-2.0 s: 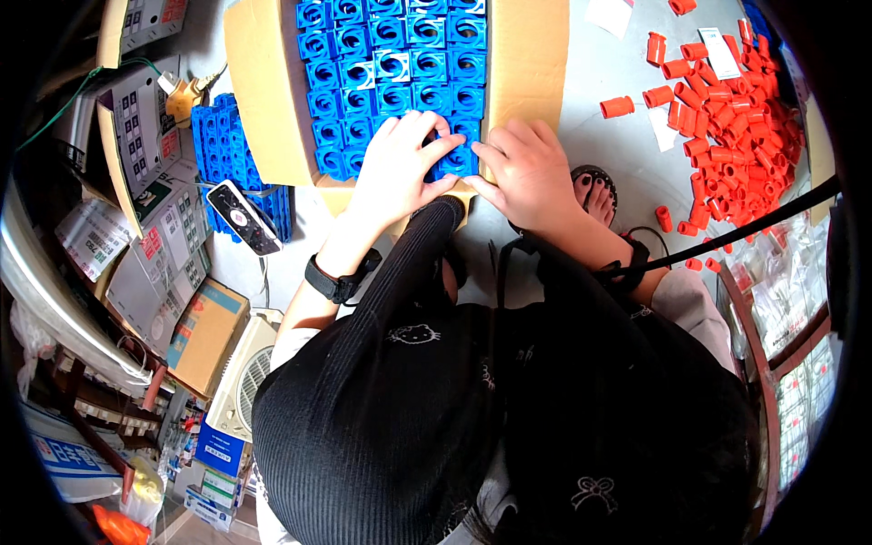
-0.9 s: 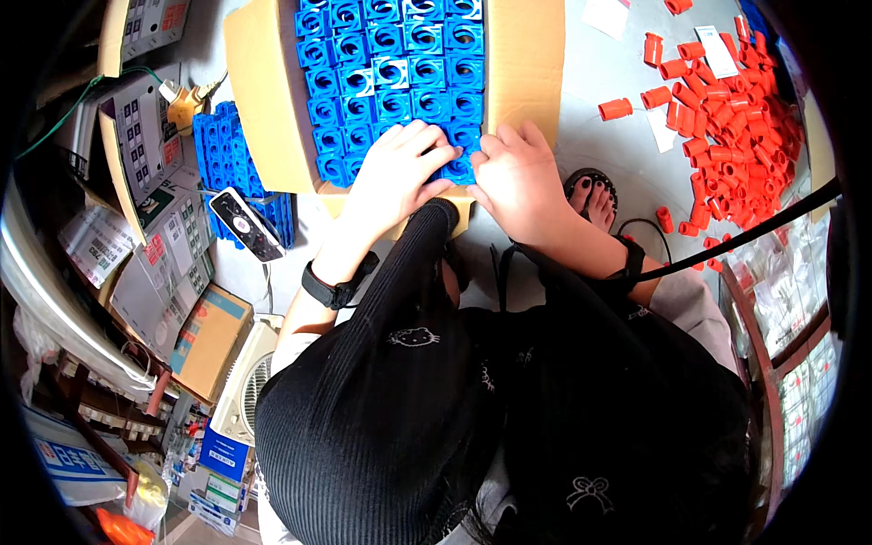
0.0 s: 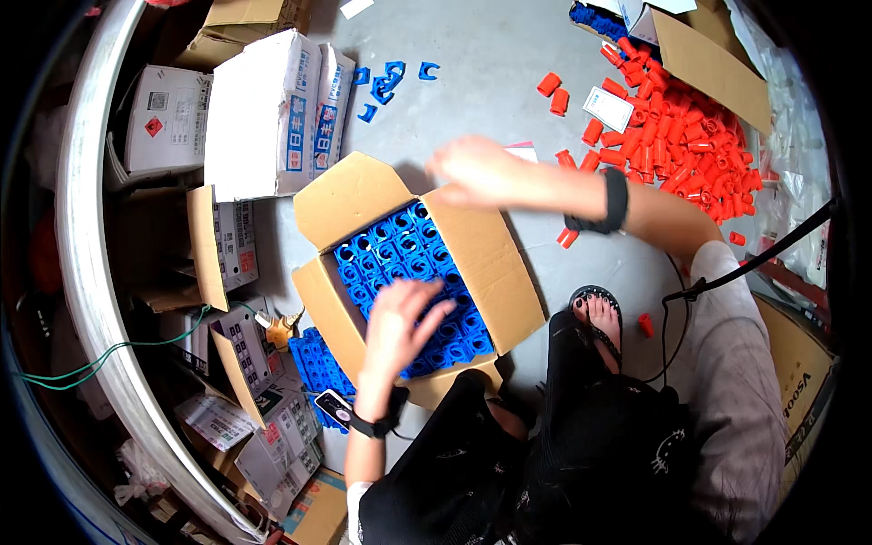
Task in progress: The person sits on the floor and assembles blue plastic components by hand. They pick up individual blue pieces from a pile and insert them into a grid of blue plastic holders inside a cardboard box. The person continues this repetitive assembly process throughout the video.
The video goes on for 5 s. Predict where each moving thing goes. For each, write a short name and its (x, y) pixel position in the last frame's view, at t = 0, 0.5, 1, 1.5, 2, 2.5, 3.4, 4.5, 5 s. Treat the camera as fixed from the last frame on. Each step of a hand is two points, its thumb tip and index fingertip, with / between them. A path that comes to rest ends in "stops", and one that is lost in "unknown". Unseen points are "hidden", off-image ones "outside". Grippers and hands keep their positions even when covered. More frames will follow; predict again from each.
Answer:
blue plastic clip piece: (394, 71) (394, 71) (399, 117) (409, 345) (405, 369) (405, 363) (376, 361) hidden hidden
left hand: (440, 292)/(428, 270) (390, 164)/(377, 147) (385, 242)/(367, 213) (419, 349)/(424, 338) (421, 357)/(422, 343) (421, 360)/(420, 342) (387, 358)/(375, 353) (383, 360)/(371, 353) (369, 212)/(341, 182)
right hand: (439, 180)/(433, 154) (395, 92)/(370, 72) (428, 108)/(417, 93) (436, 351)/(425, 332) (451, 359)/(428, 344) (444, 363)/(423, 342) (403, 353)/(394, 346) (406, 367)/(388, 345) (370, 180)/(370, 160)

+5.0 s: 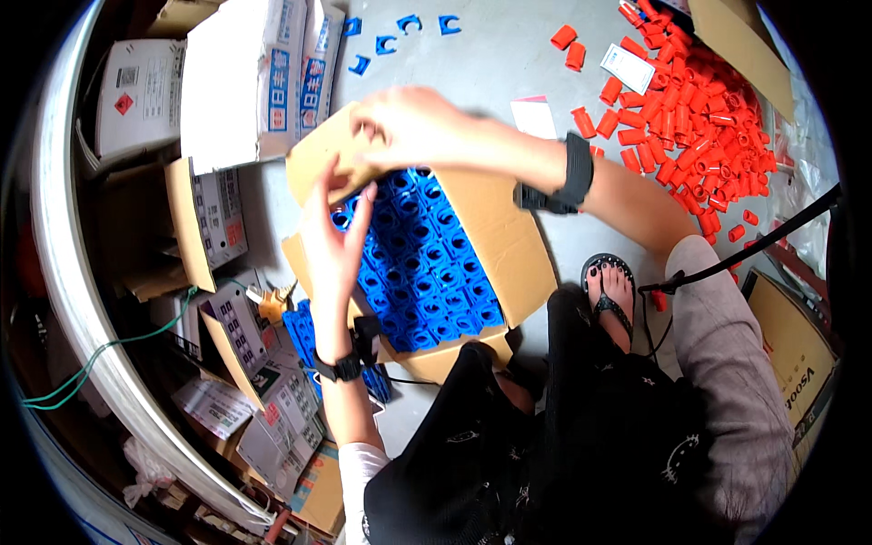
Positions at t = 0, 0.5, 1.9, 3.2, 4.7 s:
blue plastic clip piece: (386, 45) (386, 45) (421, 68) (429, 318) (412, 317)
left hand: (365, 175)/(333, 143) (385, 82)/(375, 47) (344, 180)/(337, 164) (415, 317)/(431, 302) (382, 326)/(366, 312)
right hand: (365, 140)/(365, 117) (401, 49)/(375, 27) (423, 79)/(418, 58) (440, 316)/(442, 304) (428, 321)/(405, 304)

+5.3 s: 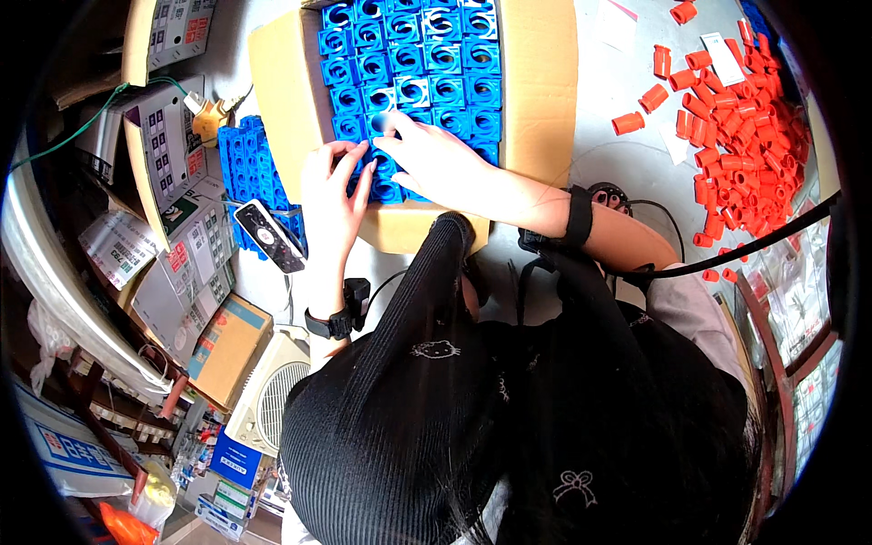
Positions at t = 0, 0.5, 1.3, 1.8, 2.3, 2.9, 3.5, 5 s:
blue plastic clip piece: outside outside outside hidden hidden (486, 121) (484, 119) (449, 146)
blue plastic clip piece: hidden hidden hidden hidden hidden (510, 154) (511, 153) (453, 149)
left hand: (371, 167)/(364, 144) (391, 172)/(374, 133) (385, 187)/(384, 150) (376, 190)/(329, 165) (355, 203)/(312, 170) (513, 160)/(481, 74) (483, 128)/(482, 100) (383, 127)/(373, 100)
right hand: (399, 178)/(386, 146) (406, 174)/(389, 135) outside outside outside (495, 134)/(487, 119) (509, 178)/(501, 130) (451, 166)/(449, 125)

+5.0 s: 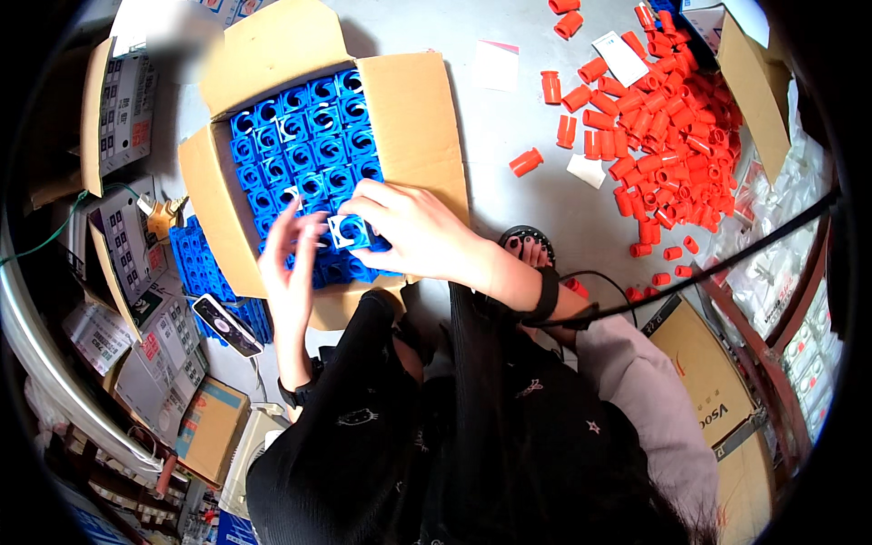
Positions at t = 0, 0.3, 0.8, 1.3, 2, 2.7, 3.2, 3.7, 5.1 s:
blue plastic clip piece: outside outside outside outside outside outside hidden hidden (369, 72)
blue plastic clip piece: hidden hidden hidden hidden hidden (624, 41) (389, 220) (324, 205) (314, 222)
left hand: (292, 224)/(282, 198) (279, 232)/(280, 227) (307, 232)/(302, 223) (305, 228)/(297, 217) (305, 229)/(300, 216) (308, 233)/(304, 219) (376, 223)/(372, 176) (327, 205)/(335, 177) (305, 224)/(314, 203)
right hand: (354, 250)/(345, 213) (336, 263)/(319, 233) (336, 254)/(317, 221) (329, 248)/(314, 208) (644, 22)/(640, 19) (629, 53)/(632, 39) (386, 223)/(373, 199) outside (384, 113)/(380, 71)

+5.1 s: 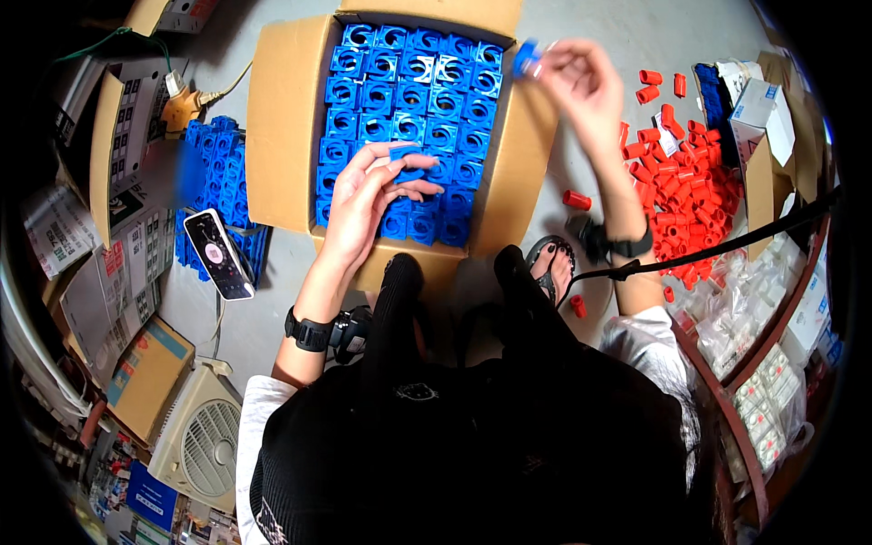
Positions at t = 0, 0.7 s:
blue plastic clip piece: (526, 59) (477, 195)
blue plastic clip piece: (406, 161) (446, 185)
left hand: (399, 158)/(410, 143) (447, 186)/(451, 178)
right hand: (520, 95)/(531, 62) (475, 209)/(470, 169)

